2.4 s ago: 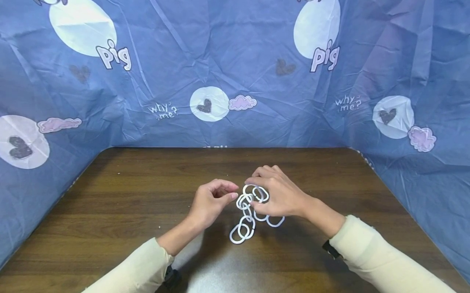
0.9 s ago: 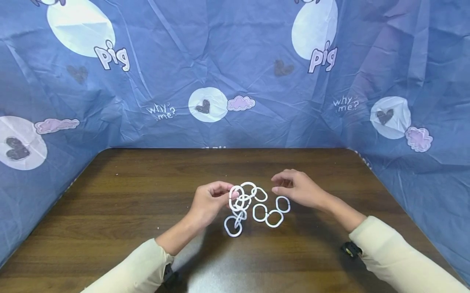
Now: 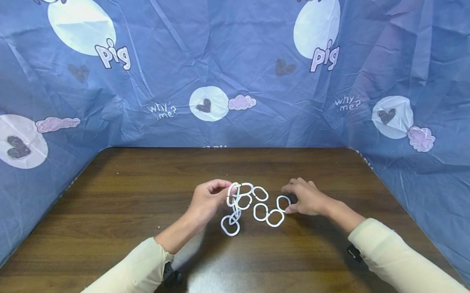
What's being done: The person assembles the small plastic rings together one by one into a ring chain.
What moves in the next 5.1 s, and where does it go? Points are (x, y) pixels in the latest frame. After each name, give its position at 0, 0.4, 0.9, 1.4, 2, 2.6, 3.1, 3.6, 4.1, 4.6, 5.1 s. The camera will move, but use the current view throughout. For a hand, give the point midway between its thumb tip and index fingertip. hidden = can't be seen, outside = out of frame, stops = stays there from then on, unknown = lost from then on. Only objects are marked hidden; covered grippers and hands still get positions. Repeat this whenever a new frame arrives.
white plastic ring chain: (233, 210) (232, 210) (233, 210) (233, 211) (232, 210) (234, 211) (234, 211) (235, 212) (237, 212) (236, 214) (249, 213)
white plastic ring: (283, 203) (283, 203) (283, 203) (284, 205) (284, 200) (277, 186) (268, 175) (252, 182) (249, 185) (254, 180) (254, 181)
right hand: (279, 198) (280, 202) (278, 202) (276, 203) (277, 198) (271, 184) (263, 173) (249, 178) (245, 181) (250, 178) (249, 180)

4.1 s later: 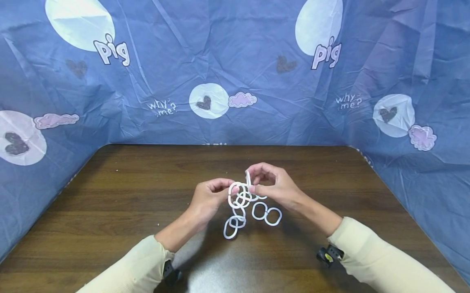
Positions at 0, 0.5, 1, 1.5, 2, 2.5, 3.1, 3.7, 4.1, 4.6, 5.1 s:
white plastic ring chain: (236, 210) (235, 212) (249, 211) (248, 212) (246, 212) (244, 209) stops
white plastic ring: (249, 183) (254, 178) (254, 180) (249, 186) (244, 188) (238, 184) (238, 184) (238, 183) (238, 182) (239, 184) (241, 185)
white plastic ring: (272, 216) (272, 216) (272, 216) (272, 216) (272, 216) (272, 216) (272, 216) (273, 216) (277, 216) (278, 198) (270, 189)
right hand: (246, 179) (250, 177) (249, 178) (244, 182) (240, 184) (256, 183) (266, 207) (266, 214) (271, 214) (271, 196) (263, 189)

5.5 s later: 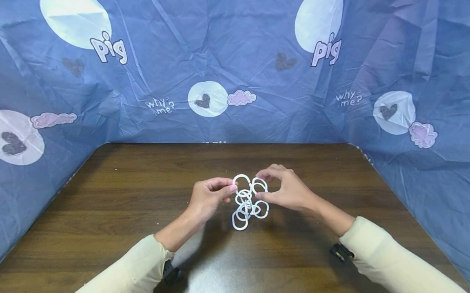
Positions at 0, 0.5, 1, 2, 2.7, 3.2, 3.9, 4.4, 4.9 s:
white plastic ring: (242, 184) (243, 186) (245, 193) (242, 200) hidden hidden hidden hidden hidden
white plastic ring: (259, 187) (257, 188) (256, 184) (250, 186) (243, 180) (243, 181) stops
white plastic ring: (259, 190) (259, 190) (259, 190) (259, 190) (259, 190) (259, 190) (260, 189) (262, 189) (266, 182)
left hand: (234, 184) (235, 185) (237, 190) (241, 190) (235, 186) stops
right hand: (253, 185) (250, 186) (250, 183) (244, 185) (255, 172) (259, 183) (253, 188) (255, 187) (260, 181)

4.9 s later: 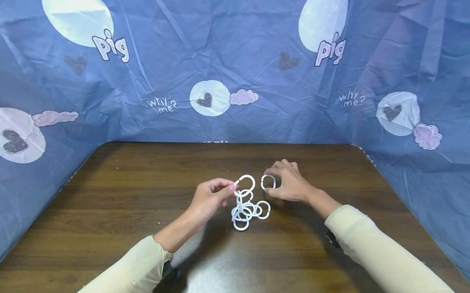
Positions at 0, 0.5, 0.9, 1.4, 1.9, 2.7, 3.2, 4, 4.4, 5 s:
white plastic ring: (245, 185) (247, 187) (248, 188) (249, 191) (248, 193) (249, 197) hidden hidden hidden hidden
white plastic ring: (268, 182) (270, 179) (270, 177) (256, 185) (255, 187) (256, 184) (256, 182) (242, 178) stops
left hand: (234, 186) (235, 186) (237, 186) (239, 187) (239, 188) (241, 193) (241, 190) (232, 180) (229, 178) (228, 180)
right hand: (261, 181) (262, 177) (262, 175) (249, 184) (248, 185) (250, 182) (248, 181) (248, 174) (254, 184) (249, 193)

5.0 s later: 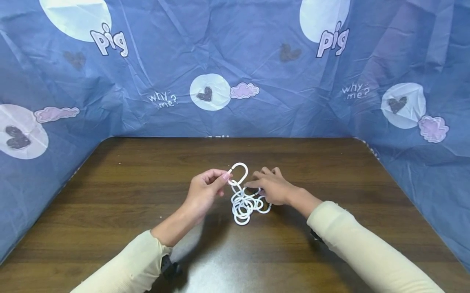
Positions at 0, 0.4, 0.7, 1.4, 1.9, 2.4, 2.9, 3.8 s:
white plastic ring: (238, 173) (240, 175) (240, 175) (242, 176) (244, 178) (247, 182) (249, 183) hidden
white plastic ring: (251, 190) (260, 189) (264, 187) (269, 175) (267, 164) (254, 168) (249, 173) (250, 179)
left hand: (228, 175) (230, 176) (230, 175) (232, 177) (235, 178) (238, 179) (239, 179) (230, 175)
right hand: (249, 188) (255, 186) (258, 185) (261, 173) (260, 163) (247, 166) (244, 171) (244, 179)

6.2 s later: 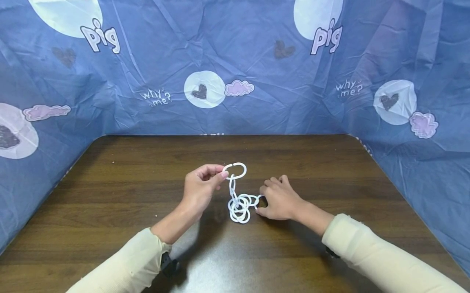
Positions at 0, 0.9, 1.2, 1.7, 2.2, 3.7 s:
white plastic ring: (234, 171) (238, 174) (239, 175) (241, 178) (240, 178) (241, 186)
white plastic ring: (262, 203) (260, 173) (253, 159) (242, 167) (240, 169) (242, 172)
left hand: (225, 171) (228, 174) (229, 174) (232, 177) (232, 178) (231, 173)
right hand: (257, 201) (254, 172) (248, 159) (238, 167) stops

